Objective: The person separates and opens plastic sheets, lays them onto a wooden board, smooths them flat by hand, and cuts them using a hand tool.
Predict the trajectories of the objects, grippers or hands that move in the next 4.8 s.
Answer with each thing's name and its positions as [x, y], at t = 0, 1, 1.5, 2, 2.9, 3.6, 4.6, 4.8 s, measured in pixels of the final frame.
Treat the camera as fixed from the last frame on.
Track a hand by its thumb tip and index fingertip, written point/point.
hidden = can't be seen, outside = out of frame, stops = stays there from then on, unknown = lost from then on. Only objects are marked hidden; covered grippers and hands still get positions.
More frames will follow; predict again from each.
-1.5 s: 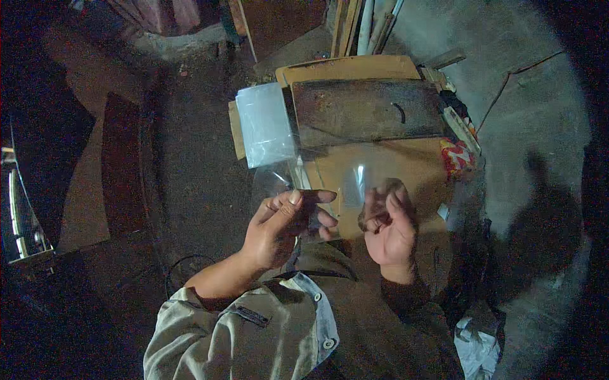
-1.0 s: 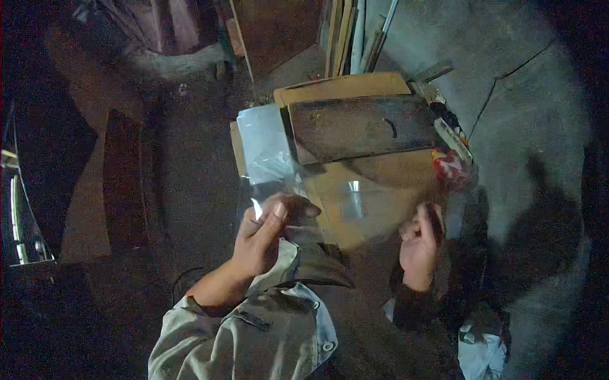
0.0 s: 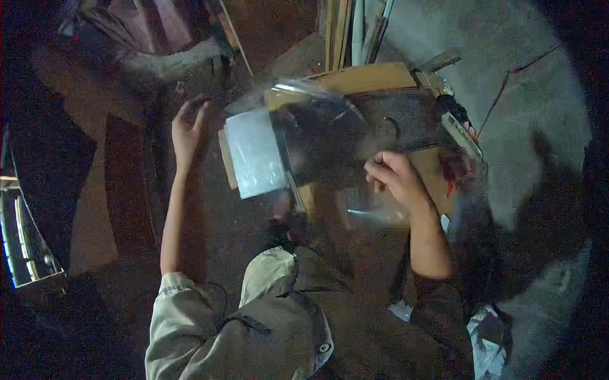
clear plastic sheet: [309, 128] [328, 134] [328, 137] [332, 143] [336, 167] stops
small shiny plastic piece: [356, 207] hidden hidden hidden [350, 208] [351, 210] [348, 200] [347, 197]
left hand: [207, 107]/[203, 98] [321, 176]/[313, 142] [324, 183]/[314, 149] [333, 197]/[323, 160] [329, 240]/[337, 218] [335, 240]/[336, 215] [338, 194]/[339, 198] [336, 189]/[339, 197]
right hand: [369, 168]/[368, 171] [348, 144]/[348, 124] [342, 138]/[340, 116] [358, 149]/[361, 134] [357, 211]/[362, 213] [385, 207]/[384, 207] [357, 198]/[355, 199] [356, 197]/[354, 198]

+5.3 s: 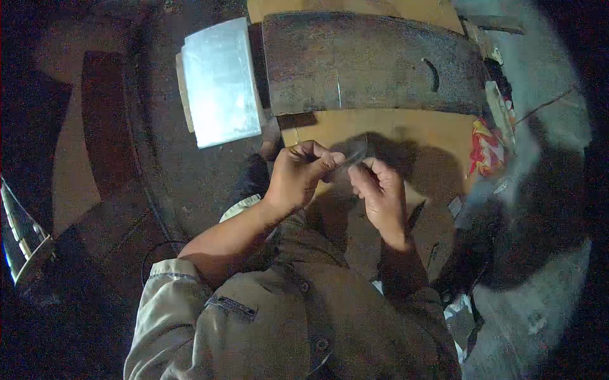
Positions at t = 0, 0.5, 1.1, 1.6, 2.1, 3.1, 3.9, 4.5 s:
small shiny plastic piece: [349, 161] [348, 169] [355, 167] [352, 156] [352, 158] [352, 127] stops
curved black cutting tool: [433, 73] [433, 73] [433, 73] [433, 73] [433, 73] [433, 73] [431, 71] [358, 97]
left hand: [338, 156]/[333, 164] [321, 153]/[310, 167] [350, 163]/[348, 165] [345, 156]/[345, 153] [328, 139]/[322, 126] [367, 165]/[348, 111] stops
right hand: [352, 170]/[349, 171] [372, 169]/[371, 165] [360, 175]/[360, 161] [363, 147]/[360, 137] [351, 166]/[355, 148] [385, 119]/[388, 113] [435, 84]/[441, 84] [373, 108]/[380, 103]

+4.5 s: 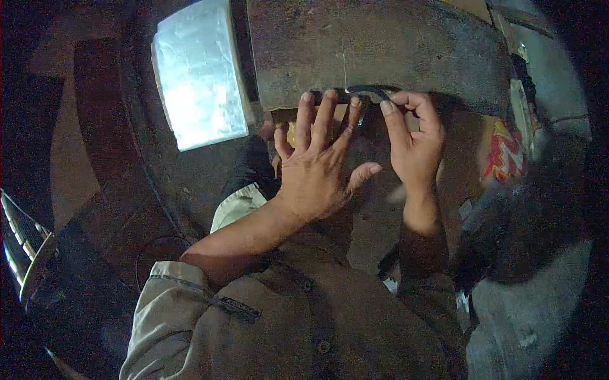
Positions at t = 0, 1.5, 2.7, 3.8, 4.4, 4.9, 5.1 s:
clear plastic sheet: [349, 103] [352, 133] [310, 349] [366, 356] [543, 294] [548, 261] [548, 261]
small shiny plastic piece: [360, 123] [356, 170] stops
curved black cutting tool: [369, 90] [465, 66] stops
left hand: [375, 169]/[357, 105] [329, 200]/[316, 167] [173, 351]/[269, 325] outside/[298, 362] [298, 367]/[329, 329] [296, 256]/[313, 243] [293, 245]/[311, 232]
right hand: [387, 105]/[395, 98] [365, 99]/[358, 108] [393, 358]/[379, 355] outside/[442, 379] [547, 314]/[554, 304] [495, 238]/[494, 227] [490, 224]/[487, 214]

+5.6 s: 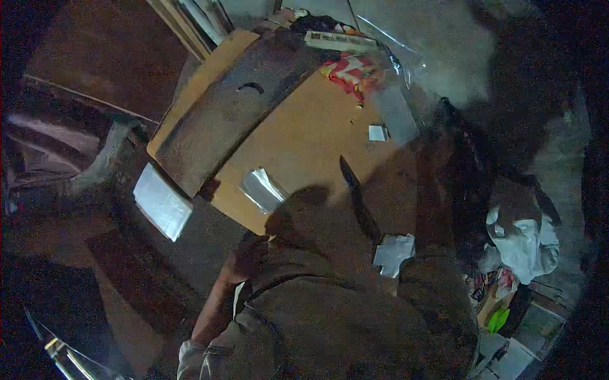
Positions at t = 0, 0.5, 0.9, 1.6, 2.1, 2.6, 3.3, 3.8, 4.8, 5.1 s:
small bundle of plastic sheets: [396, 114] [396, 114] [409, 106] [387, 128] [384, 126] [385, 126] [385, 122] [316, 241] [143, 312] [141, 326]
left hand: [266, 256]/[267, 240] [266, 253]/[266, 240] [267, 258]/[268, 241] [271, 262]/[279, 238] [273, 255]/[277, 239] [271, 265]/[275, 240] [267, 254]/[274, 237] [255, 271]/[250, 235] [138, 290]/[140, 282] [137, 300]/[140, 289]
right hand: [434, 132]/[442, 129] [395, 145]/[401, 138] [420, 128]/[426, 124] [408, 150]/[412, 139] [381, 148]/[382, 139] [374, 147]/[377, 138] [405, 117]/[405, 111] [366, 227]/[368, 209] [196, 306]/[195, 296] [188, 327]/[187, 319]

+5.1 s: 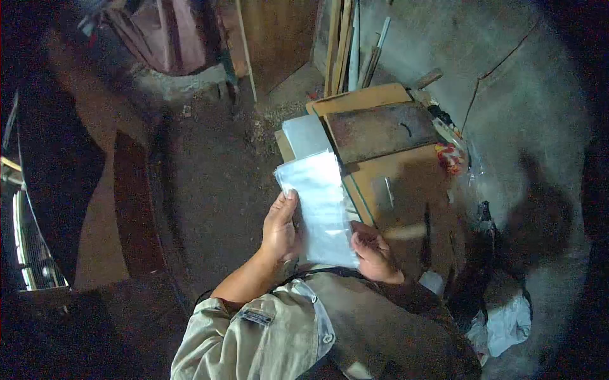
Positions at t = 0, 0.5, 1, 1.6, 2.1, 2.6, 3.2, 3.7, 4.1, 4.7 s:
small bundle of plastic sheets: [318, 209] [298, 226] [362, 203] [364, 183] [429, 191] [417, 225] [432, 230] [431, 229] [441, 227] [467, 213]
clear plastic sheet: hidden hidden hidden hidden hidden hidden [399, 213] [386, 209] [384, 204] [389, 219]
left hand: [293, 191]/[304, 184] [305, 241]/[290, 207] [339, 236]/[324, 206] [334, 183]/[331, 178] [398, 193]/[388, 181] [382, 222]/[377, 227] [389, 205]/[382, 217] [368, 190]/[372, 189] [378, 198]/[380, 188] [389, 218]/[381, 199]
right hand: [352, 239]/[344, 235] [323, 246]/[324, 239] [353, 226]/[350, 224] [418, 217]/[419, 206] [408, 212]/[402, 208] [399, 233]/[393, 231] [428, 227]/[424, 226] [441, 241]/[450, 231] [441, 224]/[438, 220] [397, 220]/[399, 215]

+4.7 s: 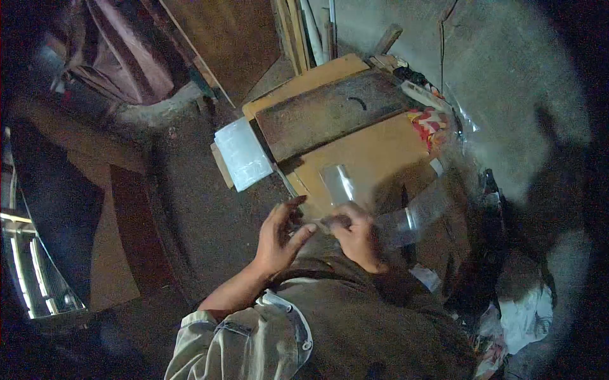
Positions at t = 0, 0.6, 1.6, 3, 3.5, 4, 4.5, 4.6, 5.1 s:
clear plastic sheet: [314, 223] [319, 220] [313, 208] [323, 211] [336, 207] [336, 188] [330, 181] [327, 179] [324, 180]
left hand: [309, 224]/[297, 201] [276, 198]/[286, 209] [264, 172]/[273, 178] [273, 194]/[279, 192] [292, 206]/[270, 179] [308, 222]/[308, 196] [295, 211]/[297, 205] [283, 207]/[288, 204] [294, 203]/[291, 176]
right hand: [330, 222]/[332, 216] [358, 200]/[357, 199] [377, 178]/[368, 172] [352, 200]/[351, 194] [365, 175]/[365, 173] [360, 155]/[358, 150] [352, 143]/[351, 139] [360, 138]/[358, 134] [340, 141]/[336, 130]

